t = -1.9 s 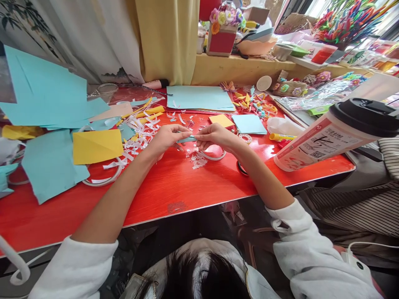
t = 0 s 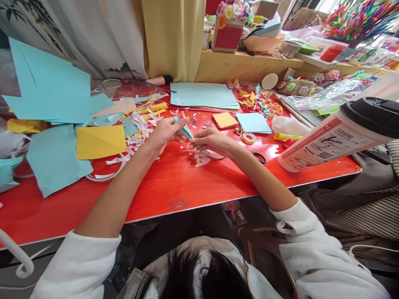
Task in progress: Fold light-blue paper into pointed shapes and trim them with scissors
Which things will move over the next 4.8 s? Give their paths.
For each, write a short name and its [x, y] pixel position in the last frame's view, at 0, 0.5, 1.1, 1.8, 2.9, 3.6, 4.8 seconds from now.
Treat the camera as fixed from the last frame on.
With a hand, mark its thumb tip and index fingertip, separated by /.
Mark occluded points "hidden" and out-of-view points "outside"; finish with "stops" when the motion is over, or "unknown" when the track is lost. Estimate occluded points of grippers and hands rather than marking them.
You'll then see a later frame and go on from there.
left hand: [193, 120]/[185, 128] [188, 118]/[182, 118] [188, 125]/[186, 122] [187, 126]/[186, 122] [190, 119]/[184, 118] [188, 123]/[183, 126] [192, 125]/[185, 131]
right hand: [189, 141]/[190, 147] [192, 136]/[187, 138] [192, 128]/[186, 136] [190, 131]/[189, 139] [188, 134]/[190, 140] [186, 143]/[187, 147] [188, 143]/[192, 150]

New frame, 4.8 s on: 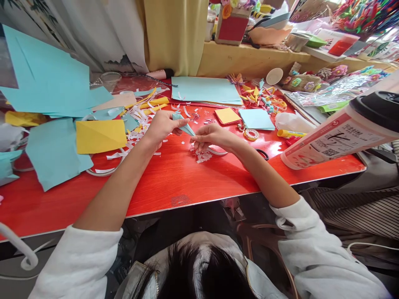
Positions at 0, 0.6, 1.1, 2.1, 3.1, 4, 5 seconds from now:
folded light-blue paper cone: [184, 125] [181, 125] [187, 122] [196, 133] [192, 135] [192, 125] [190, 135]
left hand: [193, 120]/[186, 126] [189, 120]/[181, 125] [187, 120]/[182, 122] [198, 117]/[191, 124] [186, 114]/[186, 122] [200, 122]/[190, 130] [195, 115]/[186, 129]
right hand: [190, 139]/[193, 146] [191, 139]/[193, 144] [200, 118]/[202, 124] [191, 128]/[201, 136] [188, 140]/[192, 145] [189, 131]/[191, 138] [186, 139]/[191, 146]

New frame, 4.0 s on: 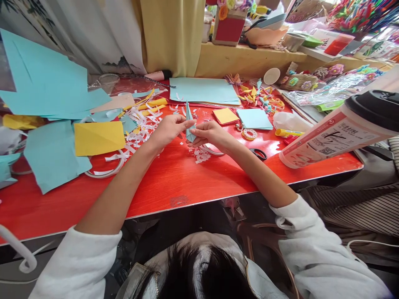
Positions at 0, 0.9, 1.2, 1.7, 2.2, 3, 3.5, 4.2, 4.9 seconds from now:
folded light-blue paper cone: [190, 126] [188, 136] [188, 138] [189, 133] [189, 134] [190, 130] [193, 116] [196, 116] [191, 130]
left hand: [198, 123]/[188, 131] [193, 116]/[184, 130] [188, 111]/[189, 124] [184, 105]/[188, 119] [181, 105]/[182, 117] [195, 119]/[187, 130] [199, 123]/[193, 132] [194, 122]/[193, 129] [197, 120]/[189, 127]
right hand: [187, 132]/[190, 139] [184, 140]/[189, 146] [184, 144]/[190, 148] [187, 144]/[191, 147] [189, 144]/[196, 146] [187, 135]/[192, 141] [193, 122]/[195, 129] [192, 126]/[195, 132] [188, 139]/[194, 142]

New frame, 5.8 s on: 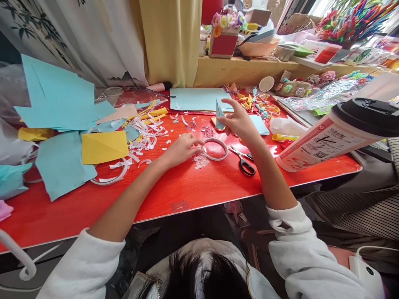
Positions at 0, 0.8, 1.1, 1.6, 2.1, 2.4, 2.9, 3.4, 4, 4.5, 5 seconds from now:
folded light-blue paper cone: [219, 117] [212, 114] [210, 117] [206, 116] [205, 121] [203, 123] [202, 123] [200, 126] [197, 128] stops
thin white tape roll: [214, 149] [182, 123] [188, 130] [183, 129] [187, 135] [181, 137] [179, 148] [178, 148] [182, 145] stops
left hand: [203, 149]/[204, 146] [184, 113]/[183, 110] [190, 126]/[190, 116] [187, 127]/[184, 131] [193, 123]/[188, 123] [184, 120]/[181, 115] [194, 125]/[192, 125] [196, 128]/[196, 128] [194, 127]/[191, 122] [195, 128]/[189, 124] [194, 127]/[188, 127]
right hand: [217, 118]/[219, 105] [215, 120]/[216, 112] [212, 119]/[214, 119] [209, 124]/[210, 116] [210, 123]/[205, 120] [210, 119]/[209, 122] [204, 123]/[201, 121] [201, 120]/[198, 127] [196, 119]/[194, 130] stops

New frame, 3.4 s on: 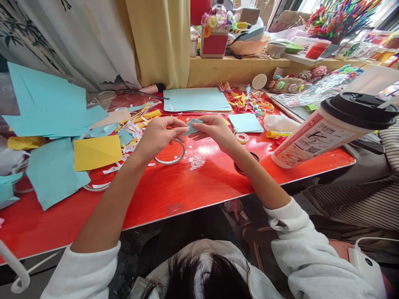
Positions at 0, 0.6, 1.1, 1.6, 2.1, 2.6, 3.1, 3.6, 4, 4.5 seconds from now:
thin white tape roll: [169, 150] [173, 148] [173, 149] [173, 149] [174, 149] [174, 153] [175, 154] [175, 154] [178, 151] [175, 151]
left hand: [188, 129]/[188, 129] [186, 128]/[183, 123] [187, 129]/[181, 126] [186, 129]/[180, 128] [187, 128]/[180, 126] [187, 130]/[181, 129] [187, 132]/[182, 130] [186, 131]/[182, 128] [185, 128]/[183, 126] [190, 126]/[185, 126]
right hand: [192, 121]/[190, 128] [187, 120]/[186, 131] [188, 121]/[185, 132] [188, 120]/[184, 132] [188, 119]/[185, 133] [187, 121]/[185, 135] [187, 122]/[185, 136] [183, 127]/[180, 136] [187, 122]/[183, 129] unknown

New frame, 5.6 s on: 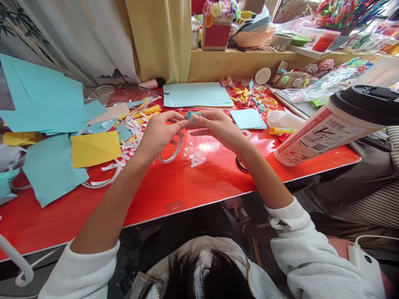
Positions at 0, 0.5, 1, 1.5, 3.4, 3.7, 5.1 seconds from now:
folded light-blue paper cone: [192, 115] [192, 118] [191, 118] [189, 119] [200, 113] [203, 110] [206, 107]
left hand: [192, 120]/[189, 124] [191, 122]/[189, 126] [189, 123]/[189, 118] [191, 125]/[186, 121] [192, 122]/[189, 134] [192, 122]/[189, 131] [192, 124]/[192, 129]
right hand: [193, 112]/[185, 124] [189, 122]/[182, 124] [188, 119]/[183, 123] [188, 119]/[184, 126] [201, 109]/[199, 116] [201, 107]/[197, 112] [208, 99]/[203, 110]

